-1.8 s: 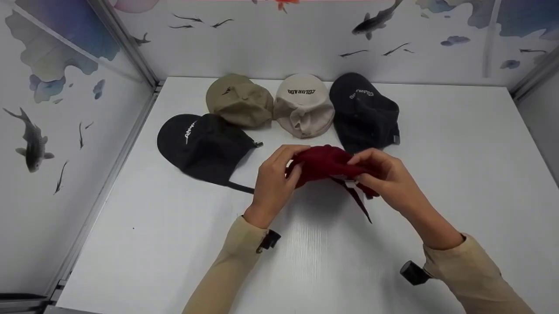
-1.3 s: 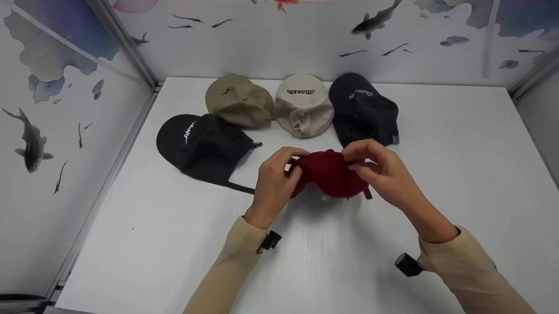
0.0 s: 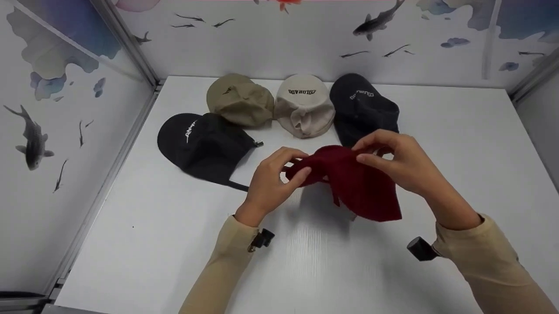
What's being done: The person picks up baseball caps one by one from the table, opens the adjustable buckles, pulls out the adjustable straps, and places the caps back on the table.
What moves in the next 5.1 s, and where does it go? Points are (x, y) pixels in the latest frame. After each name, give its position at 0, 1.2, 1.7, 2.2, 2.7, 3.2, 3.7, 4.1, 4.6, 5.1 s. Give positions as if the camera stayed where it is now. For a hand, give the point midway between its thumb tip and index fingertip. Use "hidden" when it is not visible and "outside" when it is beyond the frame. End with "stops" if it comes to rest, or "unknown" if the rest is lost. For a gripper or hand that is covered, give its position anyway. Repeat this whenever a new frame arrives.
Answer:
dark red baseball cap: (354, 179) (422, 190) (437, 172) (441, 147) (435, 131) (428, 116) (428, 115) (428, 114) (435, 116) (435, 116)
cream baseball cap with black lettering: (304, 106) (304, 106) (304, 106) (304, 106) (304, 106) (304, 106) (306, 104) (307, 106) (313, 114) (320, 115)
left hand: (314, 164) (309, 167) (308, 164) (307, 151) (304, 138) (303, 120) (311, 108) (309, 107) (311, 95) (316, 89)
right hand: (359, 155) (442, 177) (458, 171) (459, 156) (454, 140) (450, 127) (446, 128) (445, 128) (436, 127) (419, 131)

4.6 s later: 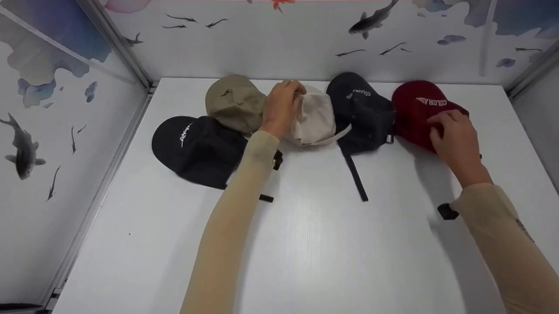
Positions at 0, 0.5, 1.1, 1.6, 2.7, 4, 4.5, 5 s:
cream baseball cap with black lettering: (309, 116) (316, 118) (322, 129) (323, 147) (329, 152) (315, 159) stops
left hand: (307, 97) (312, 90) (318, 100) (327, 116) (326, 161) (318, 181) (317, 182) (310, 181)
right hand: (434, 127) (417, 131) (371, 148) (343, 167) (346, 175) (330, 189) stops

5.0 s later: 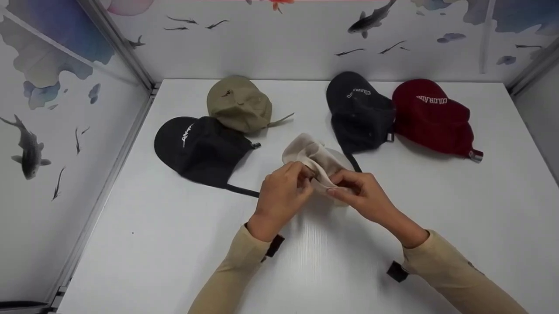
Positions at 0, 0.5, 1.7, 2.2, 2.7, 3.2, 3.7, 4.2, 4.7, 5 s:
cream baseball cap with black lettering: (317, 160) (317, 163) (318, 165) (317, 167) (316, 166) (316, 170) (316, 168) (316, 174) (320, 178) (321, 181)
left hand: (310, 180) (319, 183) (316, 183) (303, 182) (326, 188) (311, 191) (284, 184) (298, 164) (321, 161) (320, 166)
right hand: (331, 190) (331, 184) (334, 186) (338, 188) (335, 187) (339, 191) (346, 190) (345, 195) (344, 199) (345, 200)

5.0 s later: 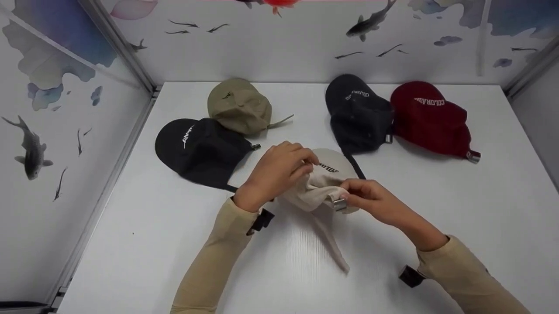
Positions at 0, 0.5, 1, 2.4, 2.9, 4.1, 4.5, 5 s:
cream baseball cap with black lettering: (320, 181) (315, 180) (320, 172) (302, 122) (311, 122) stops
khaki baseball cap: (239, 106) (239, 106) (239, 106) (239, 106) (239, 106) (251, 109) (254, 109) (270, 115)
left hand: (319, 166) (313, 157) (314, 165) (318, 146) (292, 129) (246, 103) (245, 90) (260, 87)

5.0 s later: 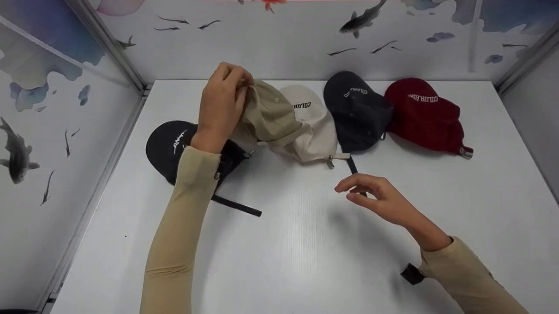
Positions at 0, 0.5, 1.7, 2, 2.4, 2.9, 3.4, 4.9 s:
khaki baseball cap: (264, 114) (280, 124) (315, 171) (315, 172) (319, 172) (325, 161) (316, 158) (322, 155)
left hand: (253, 85) (271, 94) (318, 138) (320, 143) (324, 149) (323, 168) (323, 183) (327, 174)
right hand: (346, 193) (345, 194) (337, 189) (343, 187) (346, 186) (348, 181) (351, 177) (339, 182)

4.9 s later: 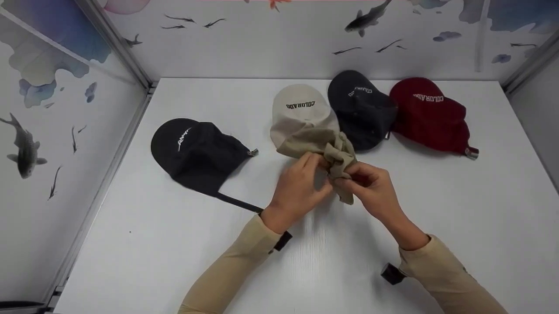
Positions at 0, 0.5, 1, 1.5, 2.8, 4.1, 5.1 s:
left hand: (330, 173) (325, 169) (318, 163) (324, 172) (325, 166) (318, 168) (308, 159)

